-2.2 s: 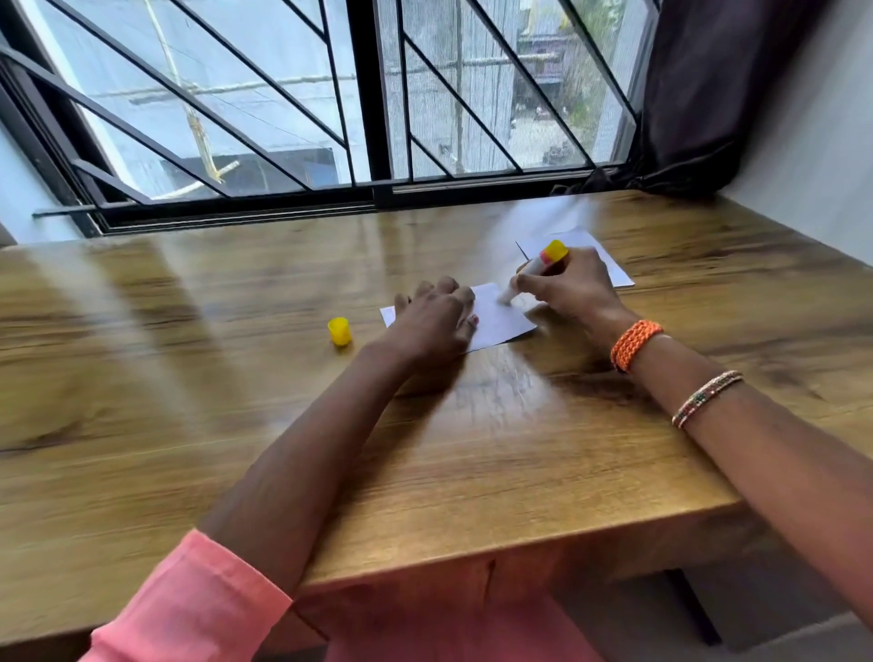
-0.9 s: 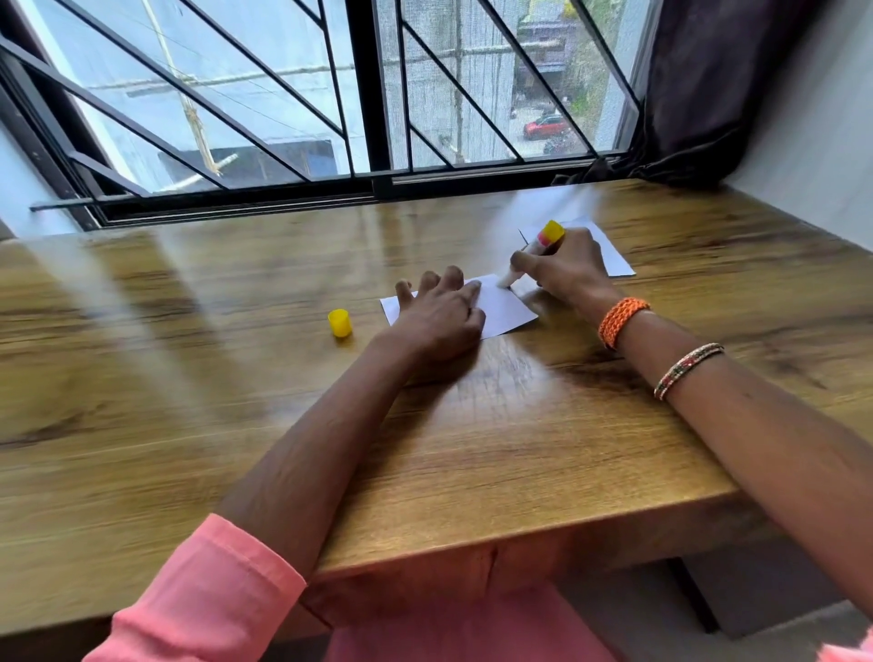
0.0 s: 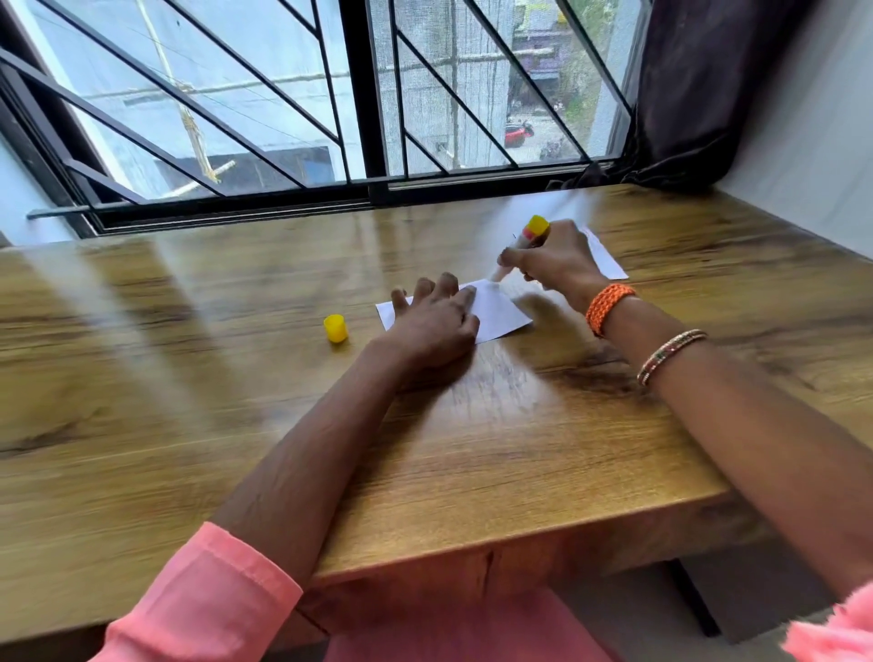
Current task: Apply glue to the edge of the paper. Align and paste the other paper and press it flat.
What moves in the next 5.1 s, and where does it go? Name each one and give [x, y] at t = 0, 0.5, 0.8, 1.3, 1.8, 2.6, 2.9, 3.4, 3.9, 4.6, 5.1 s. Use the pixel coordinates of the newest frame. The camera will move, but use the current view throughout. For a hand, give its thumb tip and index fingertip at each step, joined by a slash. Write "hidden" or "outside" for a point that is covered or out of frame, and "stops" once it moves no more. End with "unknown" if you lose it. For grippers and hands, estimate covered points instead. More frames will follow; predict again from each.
glue stick: [520, 247] [553, 282] [540, 232] [453, 220] [364, 242] [369, 250] stops
white paper sheet: [595, 251] [595, 251] [595, 251] [595, 251] [595, 251] [595, 251] [595, 251] [575, 252] [582, 221] [493, 257] [460, 305]
left hand: [469, 311]/[469, 284] [469, 311]/[469, 285] [456, 304]/[463, 284] [369, 258]/[397, 244] [300, 286]/[323, 273] [311, 243]/[328, 216] [490, 258]/[510, 247] [510, 257]/[527, 255] [525, 199]/[508, 222] [414, 238]/[422, 260] [352, 324]/[371, 328]
right hand: [500, 256]/[512, 258] [534, 289]/[543, 295] [518, 225]/[512, 252] [451, 224]/[443, 224] [356, 266]/[358, 240] [383, 255]/[384, 220] [577, 207]/[571, 206] [579, 219]/[581, 228] [539, 175]/[545, 170] [504, 247]/[509, 259] [489, 285]/[493, 283]

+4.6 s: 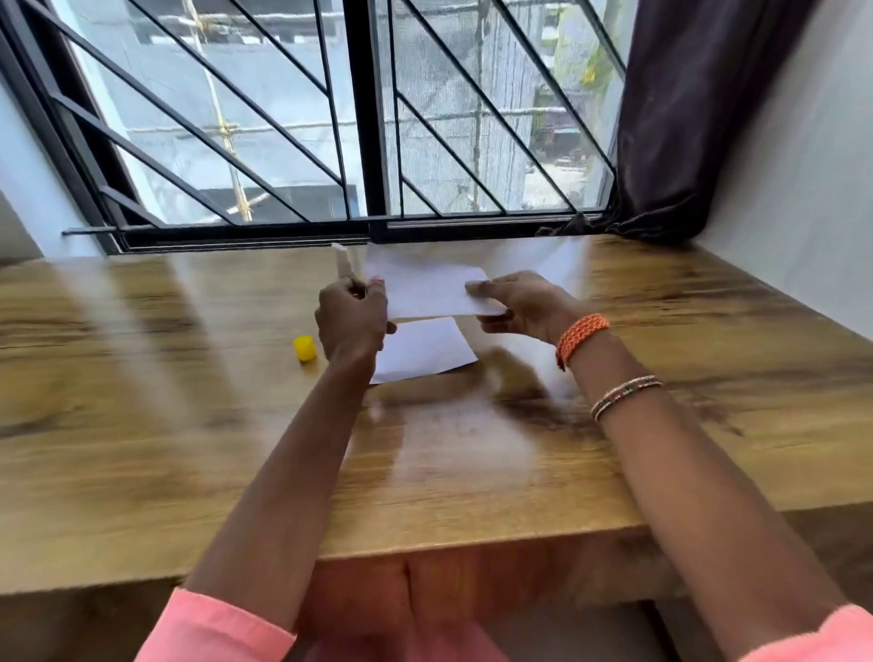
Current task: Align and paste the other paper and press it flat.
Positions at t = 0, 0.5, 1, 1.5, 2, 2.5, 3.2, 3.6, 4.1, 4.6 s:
white paper sheet: [419, 349] [419, 349] [419, 349] [419, 349] [419, 349] [419, 349] [431, 364] hidden hidden hidden
white paper sheet: [432, 291] [401, 333] [394, 341] [388, 345] [390, 342] [392, 346] [395, 346] [399, 345] [399, 345] [414, 346]
left hand: [378, 271]/[384, 291] [316, 344]/[336, 350] [328, 354]/[343, 347] [331, 355]/[344, 349] [333, 351]/[344, 350] [339, 356]/[347, 353] [364, 359]/[343, 344] [353, 355]/[337, 341] [351, 354]/[335, 341] [375, 340]/[395, 315]
right hand: [463, 284]/[471, 296] [447, 318]/[455, 317] [443, 324]/[460, 320] [435, 322]/[452, 315] [436, 326]/[450, 332] [437, 326]/[448, 334] [442, 330]/[453, 340] [437, 332]/[466, 322] [441, 329]/[471, 315] [445, 333]/[475, 301]

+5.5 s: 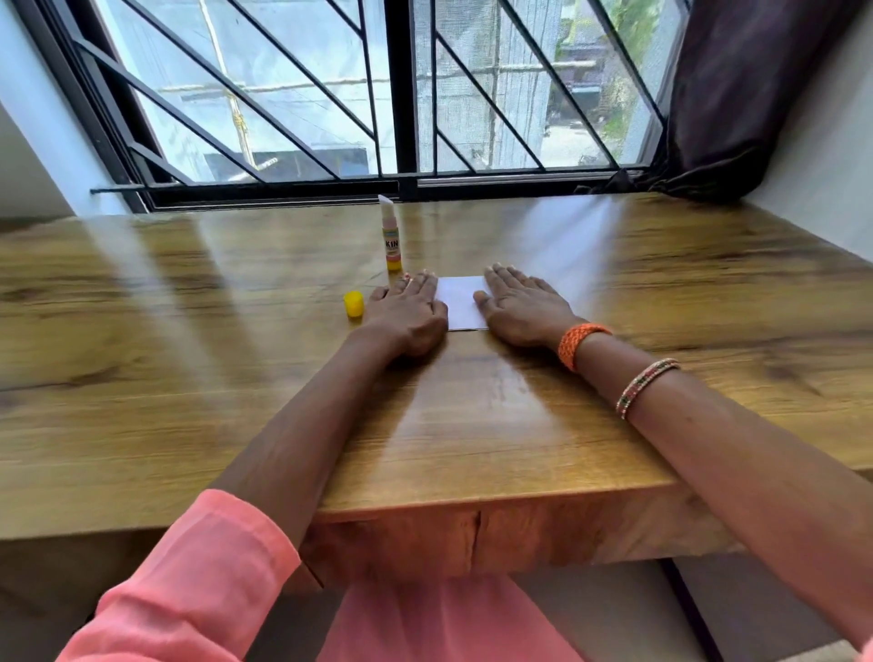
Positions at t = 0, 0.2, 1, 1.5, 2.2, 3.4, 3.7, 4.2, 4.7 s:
left hand: [435, 297]/[428, 270] [435, 298]/[429, 270] [433, 295]/[421, 272] [433, 296]/[423, 272] [434, 296]/[424, 271] [414, 291]/[404, 277] [403, 277]/[390, 261] [397, 274]/[398, 273] [413, 222]/[423, 217]
right hand: [480, 294]/[492, 269] [486, 298]/[502, 271] [499, 324]/[492, 301] [524, 325]/[526, 307] [531, 341]/[514, 325] [480, 290]/[499, 265] [491, 262]/[501, 272] [486, 256]/[480, 265] [419, 224]/[419, 230]

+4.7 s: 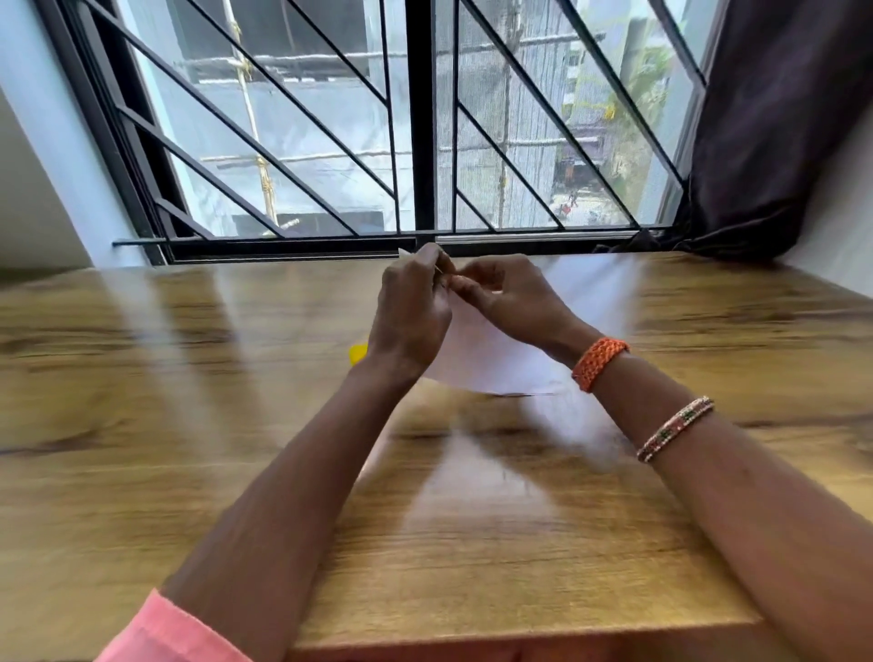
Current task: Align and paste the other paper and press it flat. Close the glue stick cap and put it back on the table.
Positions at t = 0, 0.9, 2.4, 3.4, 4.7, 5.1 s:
white paper sheet: [488, 349] [455, 268] [672, 441] [702, 409] stops
left hand: [436, 277]/[447, 271] [356, 231]/[357, 223] [653, 411]/[644, 394] [431, 313]/[430, 313] [428, 248]/[438, 254] [416, 224]/[435, 261]
right hand: [443, 278]/[442, 285] [495, 246]/[497, 246] [663, 394]/[654, 370] [506, 312]/[517, 299] [452, 260]/[440, 274] [425, 265]/[441, 262]

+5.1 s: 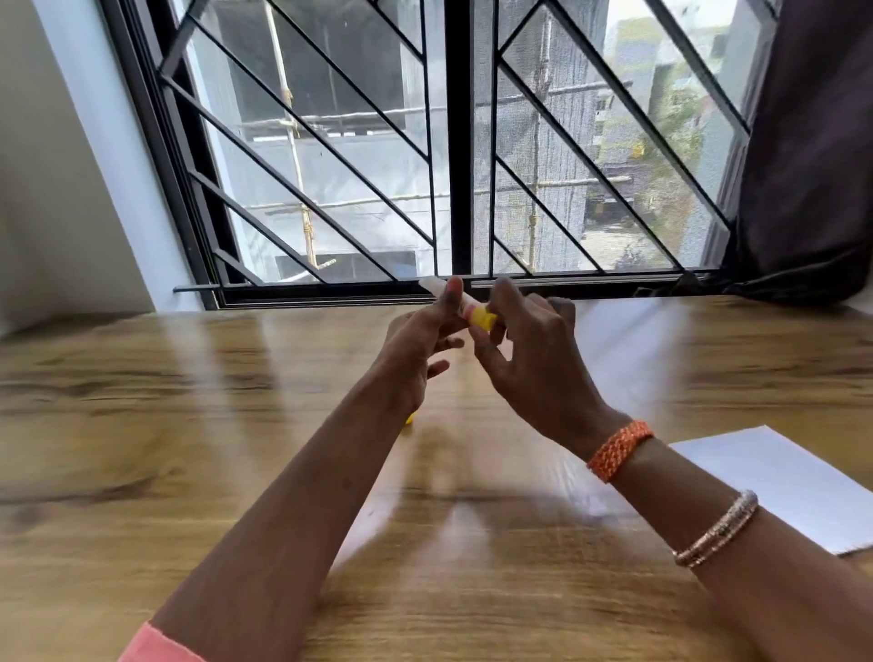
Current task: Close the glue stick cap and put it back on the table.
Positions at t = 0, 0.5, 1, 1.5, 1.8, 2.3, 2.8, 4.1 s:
glue stick: [460, 303] [462, 286] [472, 301] [462, 321] [474, 302] [472, 317] [467, 324] [464, 316]
left hand: [462, 278]/[480, 314] [472, 283]/[497, 295] [474, 285]/[487, 307] [471, 292]/[475, 328] [470, 295]/[482, 304] [469, 311]/[475, 327] [476, 309]/[477, 319] [476, 302]/[485, 307]
right hand: [472, 320]/[489, 317] [482, 291]/[509, 310] [480, 311]/[506, 315] [488, 335]/[480, 320] [497, 303]/[512, 314] [483, 335]/[501, 330] [492, 332]/[489, 335] [499, 311]/[483, 326]

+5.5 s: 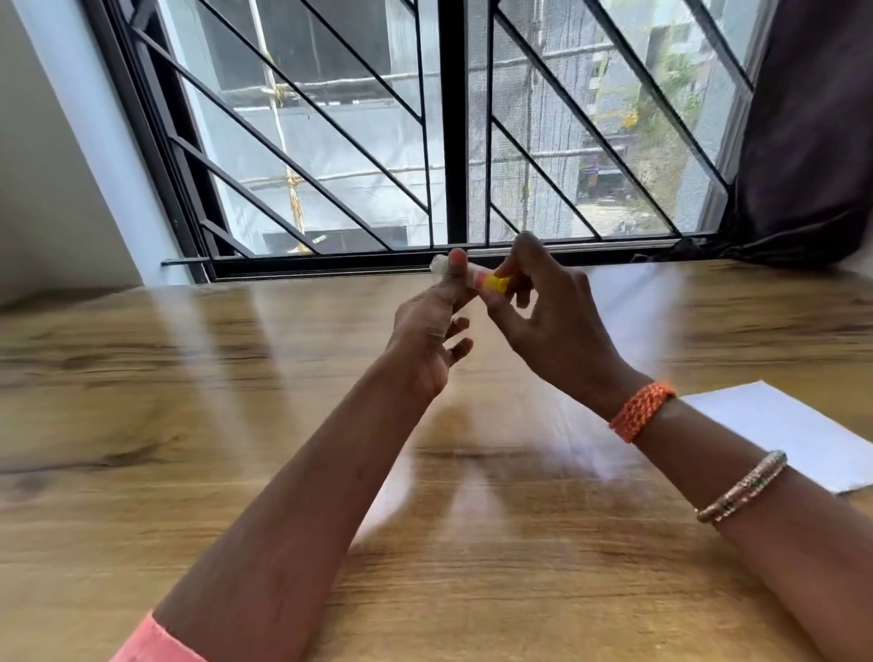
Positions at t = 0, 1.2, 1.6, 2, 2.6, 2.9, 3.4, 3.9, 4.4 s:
glue stick: [471, 274] [471, 271] [475, 259] [474, 269] [476, 257] [471, 260] [359, 315] [416, 329] [480, 346]
yellow glue stick cap: hidden hidden hidden hidden hidden hidden [403, 375] [454, 324] [503, 349]
left hand: [466, 249]/[483, 280] [482, 252]/[496, 286] [489, 257]/[504, 262] [481, 251]/[499, 263] [475, 245]/[492, 264] [471, 246]/[486, 253] [369, 301]/[375, 303] [419, 338]/[431, 315] [457, 362]/[483, 354]
right hand: [483, 279]/[505, 279] [482, 291]/[489, 283] [497, 256]/[507, 263] [486, 270]/[512, 278] [492, 257]/[521, 267] [494, 258]/[512, 266] [395, 385]/[406, 362] [438, 335]/[445, 324] [508, 334]/[501, 360]

